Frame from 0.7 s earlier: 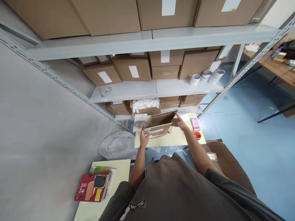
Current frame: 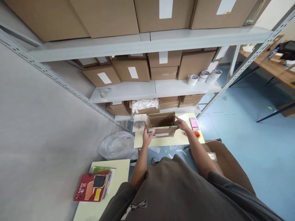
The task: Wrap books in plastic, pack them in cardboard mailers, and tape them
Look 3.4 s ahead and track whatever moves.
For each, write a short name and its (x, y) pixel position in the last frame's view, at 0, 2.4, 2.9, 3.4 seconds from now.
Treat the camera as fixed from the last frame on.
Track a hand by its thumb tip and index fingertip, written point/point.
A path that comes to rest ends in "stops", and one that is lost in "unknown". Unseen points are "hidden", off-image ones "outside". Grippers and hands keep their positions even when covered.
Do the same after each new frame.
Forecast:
left hand: (154, 131)/(148, 124) (149, 130)/(149, 130) (155, 127)/(152, 119) (155, 126)/(153, 123)
right hand: (178, 126)/(174, 116) (166, 130)/(168, 122) (171, 129)/(174, 125) (171, 125)/(174, 124)

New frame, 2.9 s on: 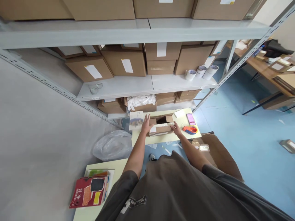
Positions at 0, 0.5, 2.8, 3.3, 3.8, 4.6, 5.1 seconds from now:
brown cardboard mailer box: (161, 125) (161, 125) (166, 127) (168, 127) stops
orange and blue tape dispenser: (189, 130) (189, 130) (170, 125) (170, 125) (171, 124) (170, 122) (174, 123)
left hand: (154, 125)/(150, 116) (153, 124)/(151, 120) (158, 122)/(154, 121) (162, 119)/(163, 123) (164, 121)/(161, 119) (151, 118)/(151, 117) (148, 125)/(147, 125)
right hand: (170, 125)/(173, 121) (170, 122)/(172, 121) (171, 128)/(170, 126) (171, 129)/(170, 126) (171, 129)/(171, 125) (172, 125)/(174, 124) (174, 125)/(178, 124)

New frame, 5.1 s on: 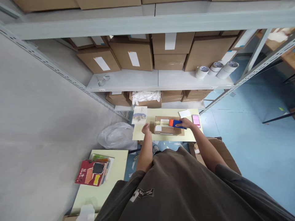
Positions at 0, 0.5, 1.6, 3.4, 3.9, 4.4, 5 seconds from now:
brown cardboard mailer box: (168, 126) (168, 126) (171, 124) (166, 118) (168, 116) (168, 118) (168, 119)
orange and blue tape dispenser: (175, 123) (175, 123) (191, 125) (192, 134) stops
left hand: (148, 122)/(148, 122) (154, 123)/(150, 122) (158, 121)/(157, 122) (158, 121)/(157, 119) (160, 123)/(154, 116) (161, 127)/(159, 126) (159, 117)/(159, 119)
right hand: (175, 126)/(180, 125) (174, 125)/(179, 125) (188, 127)/(194, 125) unknown

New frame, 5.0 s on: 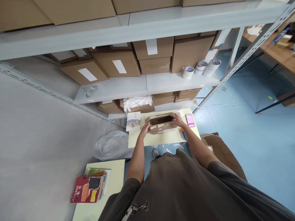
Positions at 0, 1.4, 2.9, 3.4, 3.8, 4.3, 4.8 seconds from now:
brown cardboard mailer box: (162, 123) (163, 121) (165, 123) (165, 123) (165, 123) (161, 122) (157, 127)
white book with plastic wrap: (133, 122) (133, 122) (131, 124) (124, 121) (153, 111) (180, 103) (159, 116)
left hand: (152, 122)/(152, 124) (156, 132)/(156, 129) (126, 128)/(125, 126) (118, 128)/(118, 126) (143, 119)/(142, 116) (157, 132)/(155, 128) (152, 132)/(149, 130)
right hand: (173, 120)/(170, 116) (169, 119)/(170, 111) (134, 123)/(135, 122) (130, 120)/(131, 118) (159, 110)/(160, 108) (187, 104)/(188, 102) (164, 114)/(163, 111)

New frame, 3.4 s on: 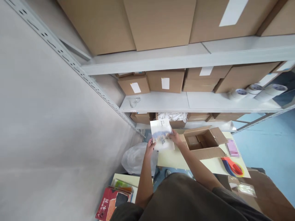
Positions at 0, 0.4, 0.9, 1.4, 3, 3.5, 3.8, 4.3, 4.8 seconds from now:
brown cardboard mailer box: (204, 142) (204, 142) (199, 142) (195, 147) (194, 144) (192, 142) (193, 142) stops
white book with plastic wrap: (162, 134) (199, 130) (237, 127) (206, 137) (199, 139) (194, 142) (199, 141) stops
left hand: (157, 141)/(155, 138) (186, 136)/(182, 132) (197, 153)/(192, 148) (190, 152)/(187, 150) (182, 134)/(180, 126) (181, 136)/(180, 129) (176, 137)/(173, 133) (186, 143)/(182, 132) (186, 133)/(184, 128)
right hand: (169, 134)/(169, 132) (208, 131)/(208, 128) (244, 128)/(243, 126) (209, 134)/(208, 131) (201, 134)/(200, 132) (197, 135)/(196, 130) (218, 140)/(221, 134) (212, 142)/(210, 136) (209, 142)/(207, 135)

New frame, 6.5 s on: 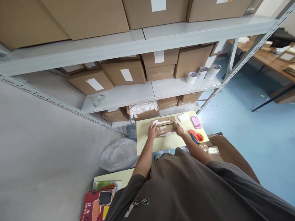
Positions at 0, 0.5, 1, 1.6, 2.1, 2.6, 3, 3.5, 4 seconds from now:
brown cardboard mailer box: (164, 126) (163, 126) (169, 129) (172, 130) (172, 129) (170, 128) (171, 128) stops
orange and blue tape dispenser: (196, 136) (196, 136) (194, 133) (194, 135) (185, 124) (171, 125) (177, 125) (178, 124) (176, 121)
left hand: (160, 128)/(156, 123) (160, 135)/(156, 123) (165, 137)/(159, 125) (168, 138)/(162, 127) (168, 137)/(163, 125) (166, 135)/(163, 125) (167, 134)/(163, 125) (176, 121)/(175, 120) (177, 120)/(176, 121)
right hand: (173, 128)/(174, 121) (172, 127)/(173, 122) (195, 131)/(195, 127) (192, 138)/(193, 136) (186, 128)/(186, 127) (172, 129)/(174, 127) (179, 130)/(179, 126) (180, 129)/(181, 125) (179, 126)/(179, 122)

